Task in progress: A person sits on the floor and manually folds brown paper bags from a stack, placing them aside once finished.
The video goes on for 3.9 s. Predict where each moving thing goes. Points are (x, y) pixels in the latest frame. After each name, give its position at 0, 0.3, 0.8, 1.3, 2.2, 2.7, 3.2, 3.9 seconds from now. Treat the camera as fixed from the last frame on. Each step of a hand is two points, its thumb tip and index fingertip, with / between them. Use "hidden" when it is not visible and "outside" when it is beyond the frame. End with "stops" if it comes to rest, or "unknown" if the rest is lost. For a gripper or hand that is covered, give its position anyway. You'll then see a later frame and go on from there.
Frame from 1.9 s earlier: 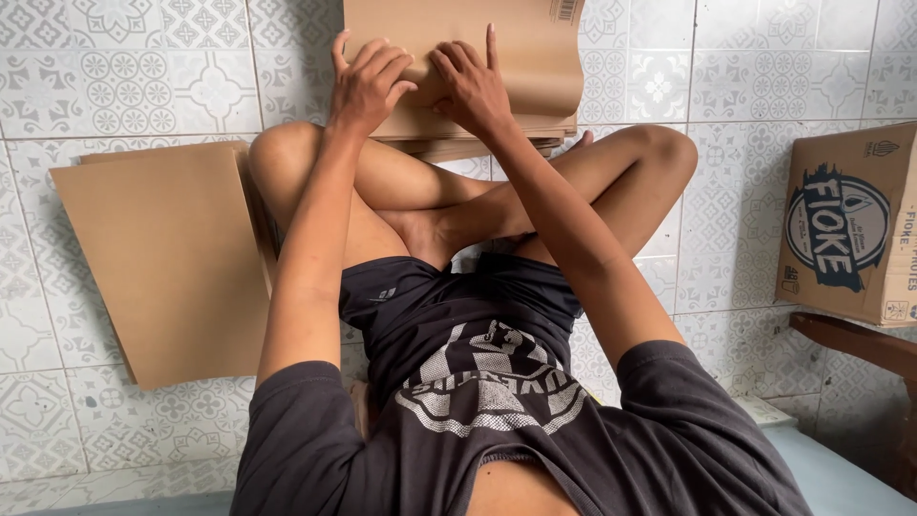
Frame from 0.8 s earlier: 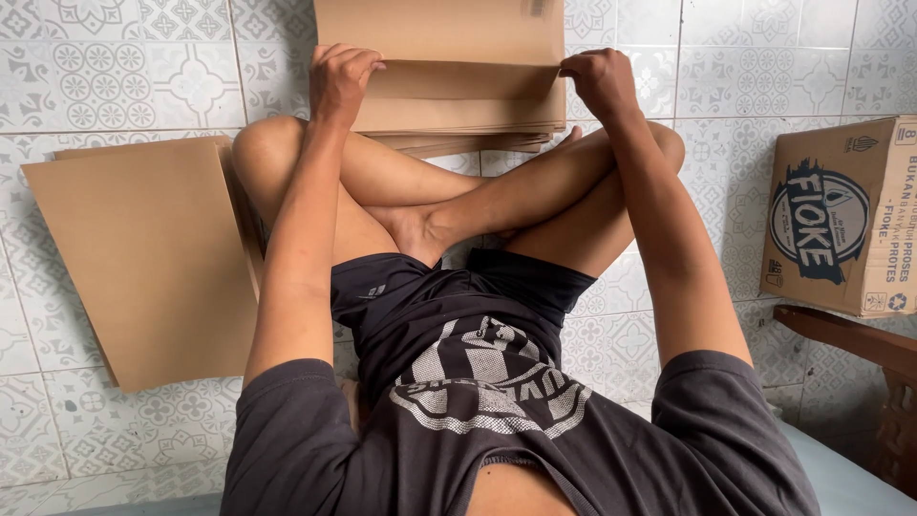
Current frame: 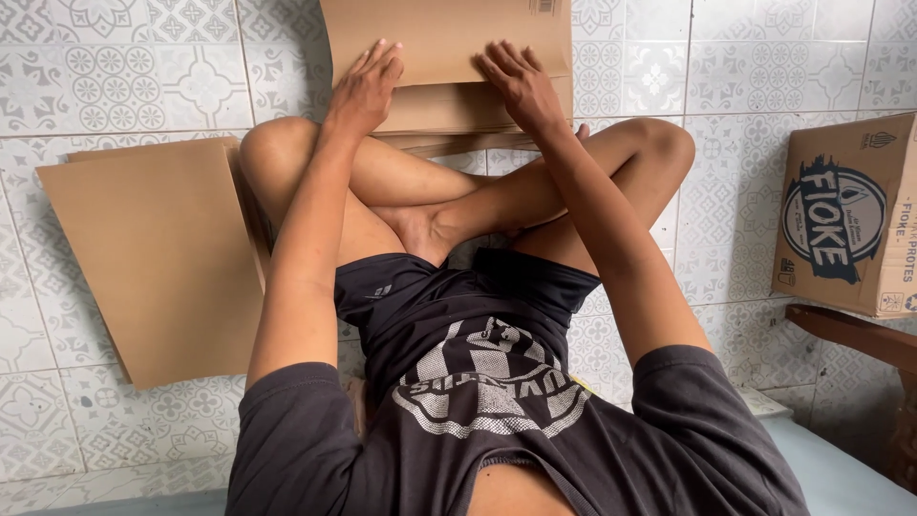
brown paper bag: (447, 34) (450, 45) (449, 52) (443, 38) (455, 42) (441, 48) (433, 49) (445, 45)
left hand: (389, 84)/(395, 71) (410, 104)/(425, 71) (413, 108)/(422, 70) (527, 104)/(519, 52) (390, 94)/(377, 48) (382, 80)/(365, 41) (355, 87)/(304, 19) (343, 72)/(320, 30)
right hand: (491, 80)/(476, 55) (479, 99)/(475, 57) (464, 115)/(476, 58) (476, 117)/(482, 57) (378, 114)/(388, 55) (490, 87)/(510, 41) (530, 105)/(570, 46) (547, 74)/(561, 67)

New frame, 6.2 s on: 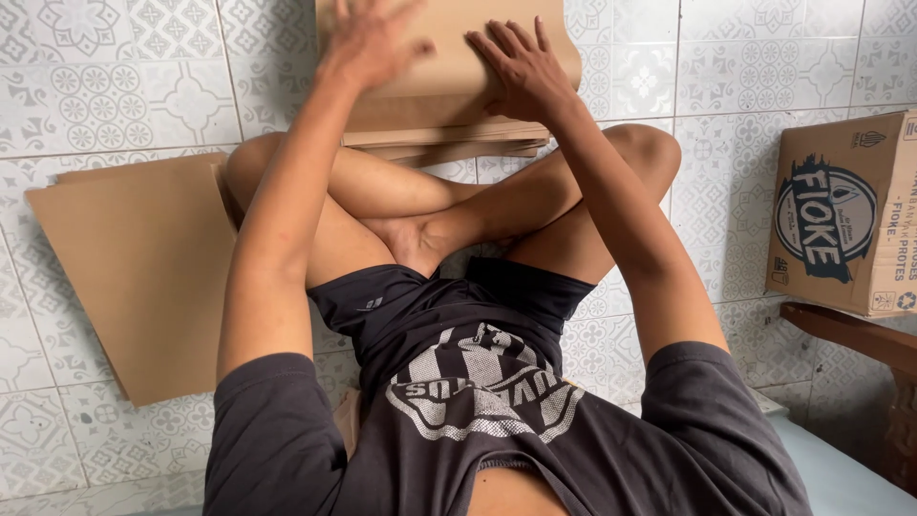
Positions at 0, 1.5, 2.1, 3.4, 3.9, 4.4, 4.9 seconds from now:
brown paper bag: (447, 43) (451, 50) (454, 59) (434, 43) (436, 53) (443, 54) (446, 68)
right hand: (492, 112)/(469, 30) (486, 108)/(473, 59) (470, 139)/(476, 67) (378, 81)/(382, 34) (494, 57)/(523, 13) (542, 77)/(556, 69) (553, 82)/(558, 76)

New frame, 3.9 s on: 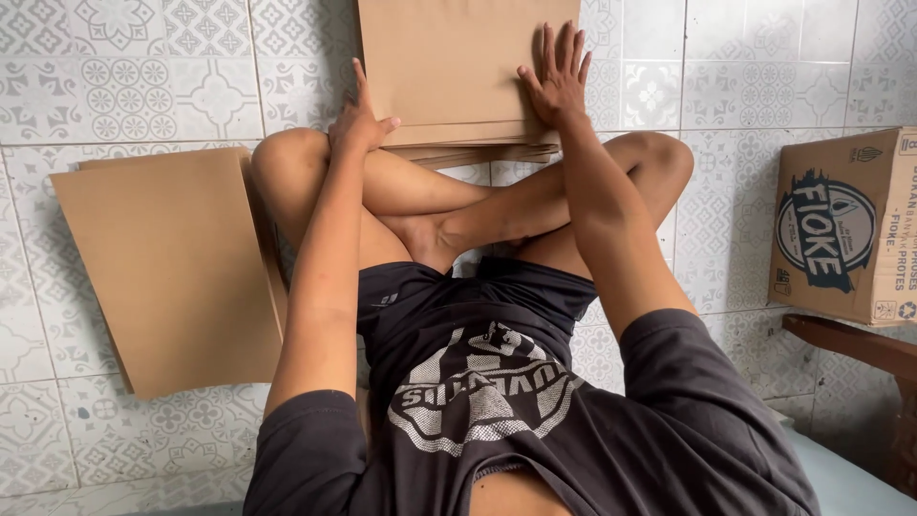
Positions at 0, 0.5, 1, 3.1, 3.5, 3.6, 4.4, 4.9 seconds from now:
brown paper bag: (467, 57) (475, 58) (482, 71) (218, 331) (216, 333) (224, 328) (226, 299) (212, 252)
left hand: (390, 120)/(349, 62) (369, 105)/(343, 50) (410, 110)/(404, 108) unknown
right hand: (519, 65)/(547, 25) (564, 85)/(577, 78) (576, 90)/(581, 85) (292, 343)/(311, 289) (292, 329)/(296, 284) (305, 320)/(286, 271) (292, 321)/(269, 268) (499, 112)/(506, 72)

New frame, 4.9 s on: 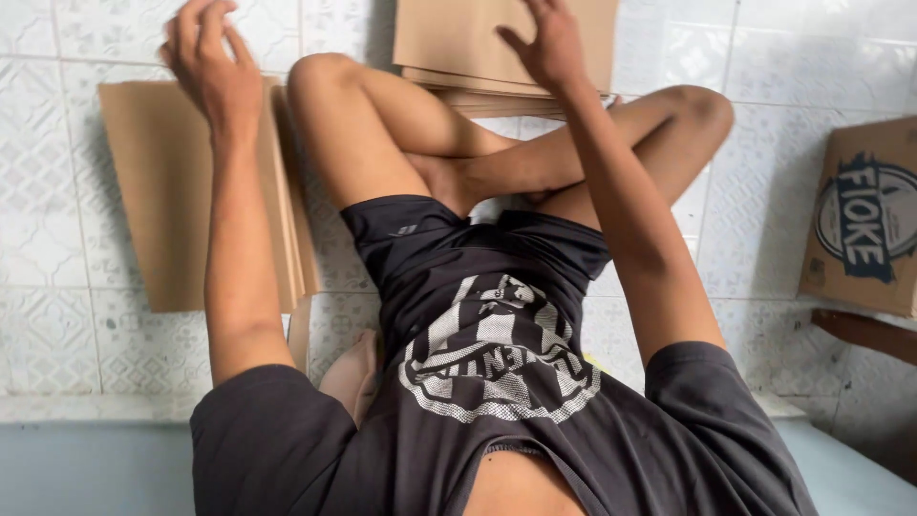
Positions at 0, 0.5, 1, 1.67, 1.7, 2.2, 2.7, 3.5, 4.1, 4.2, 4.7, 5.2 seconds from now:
brown paper bag: (502, 32) outside (473, 2) outside outside outside outside outside outside outside outside outside
left hand: (228, 29)/(237, 6) outside (369, 6)/outside outside outside outside outside outside outside outside outside outside
right hand: (502, 32)/outside (570, 29)/(581, 36) (558, 29)/(574, 5) (558, 8)/outside (557, 6)/outside (555, 18)/outside (556, 21)/outside (546, 24)/outside (547, 24)/outside (545, 26)/outside (522, 44)/(581, 8) (523, 43)/(579, 6)

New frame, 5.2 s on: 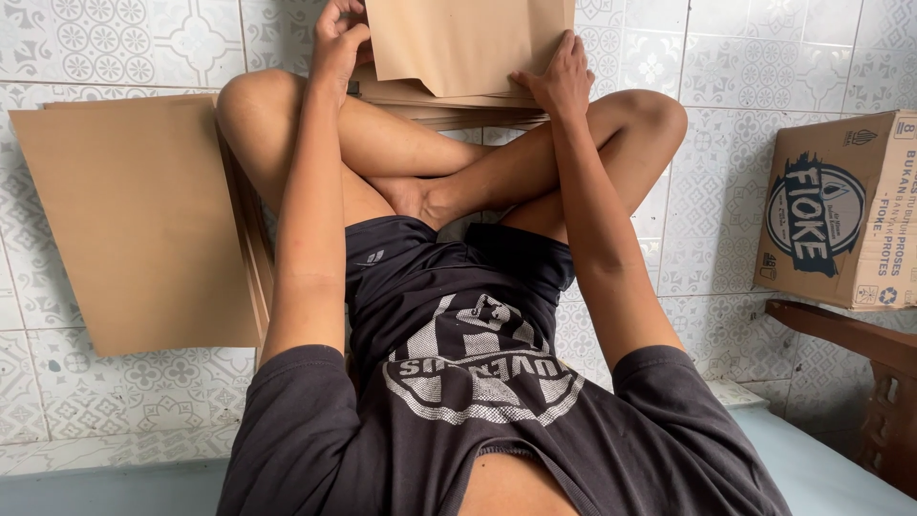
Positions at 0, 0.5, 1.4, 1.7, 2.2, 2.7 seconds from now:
left hand: (364, 33)/(365, 12) (363, 67)/(340, 46) (361, 59)/(359, 9) (362, 44)/outside (370, 39)/outside (364, 33)/(353, 16)
right hand: (513, 74)/(568, 32) (556, 63)/(560, 28) (532, 69)/(536, 26) (547, 55)/(555, 10) (553, 47)/(570, 5) (536, 59)/(543, 25)

